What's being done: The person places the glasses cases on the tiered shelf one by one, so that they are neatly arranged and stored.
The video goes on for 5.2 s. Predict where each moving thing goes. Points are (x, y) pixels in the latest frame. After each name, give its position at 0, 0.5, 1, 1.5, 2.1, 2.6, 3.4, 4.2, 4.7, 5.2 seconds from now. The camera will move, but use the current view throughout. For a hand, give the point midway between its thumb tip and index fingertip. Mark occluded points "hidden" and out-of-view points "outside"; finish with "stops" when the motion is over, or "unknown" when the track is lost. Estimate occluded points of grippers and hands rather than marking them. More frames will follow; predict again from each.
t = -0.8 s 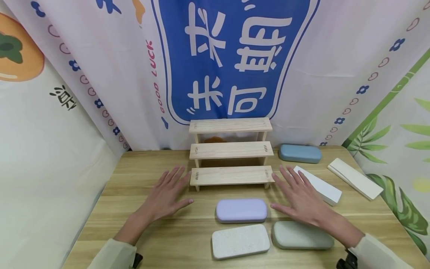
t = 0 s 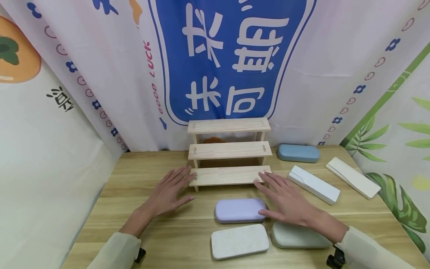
lavender glasses case: (241, 210) (241, 210) (241, 210) (241, 210) (241, 210) (241, 210) (241, 199) (240, 182) (237, 171) (233, 162)
right hand: (250, 196) (243, 200) (239, 205) (237, 208) (238, 208) (238, 208) (239, 197) (239, 181) (237, 171) (233, 161)

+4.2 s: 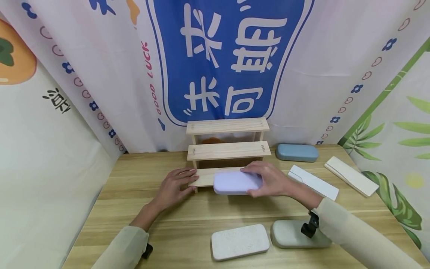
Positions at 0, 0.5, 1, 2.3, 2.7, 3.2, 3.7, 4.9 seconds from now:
lavender glasses case: (239, 182) (236, 171) (232, 163) (225, 141) (221, 134) (217, 130) (212, 127) (204, 124)
right hand: (238, 181) (236, 171) (233, 162) (225, 139) (222, 134) (216, 129) (211, 125) (202, 122)

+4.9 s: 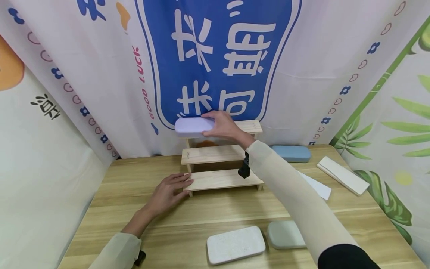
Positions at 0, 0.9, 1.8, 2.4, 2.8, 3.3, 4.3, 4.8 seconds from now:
right hand: (196, 125) (193, 124) (192, 124) (191, 124) (191, 130) (197, 138) (212, 163) (223, 182)

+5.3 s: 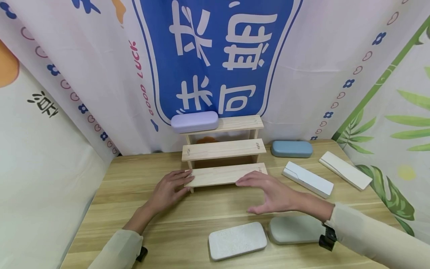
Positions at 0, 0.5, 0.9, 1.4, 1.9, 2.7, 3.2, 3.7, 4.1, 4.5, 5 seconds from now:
off-white textured rounded glasses case: (237, 241) (237, 241) (237, 241) (237, 241) (238, 240) (238, 240) (238, 239) (238, 237) (239, 233) (240, 227) (242, 219)
right hand: (235, 197) (239, 212) (240, 222) (240, 231) (241, 235) (240, 236) (239, 236) (240, 233) (241, 228) (243, 222) (245, 214)

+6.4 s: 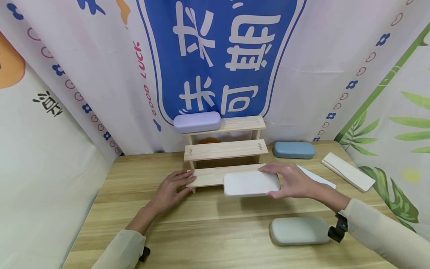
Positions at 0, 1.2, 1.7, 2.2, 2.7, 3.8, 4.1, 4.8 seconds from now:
off-white textured rounded glasses case: (252, 183) (255, 153) (255, 140) (255, 127) (253, 124) (250, 121) (249, 120) (247, 118)
right hand: (257, 182) (261, 154) (261, 141) (260, 129) (257, 124) (253, 120) stops

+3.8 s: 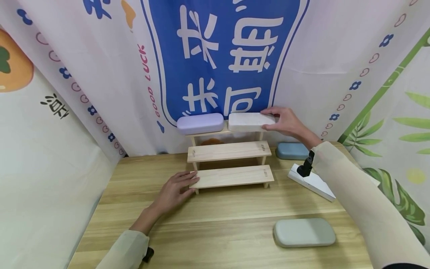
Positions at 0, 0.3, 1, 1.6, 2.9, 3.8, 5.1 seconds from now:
right hand: (256, 121) (255, 119) (254, 118) (254, 119) (266, 135) (281, 161) (291, 199)

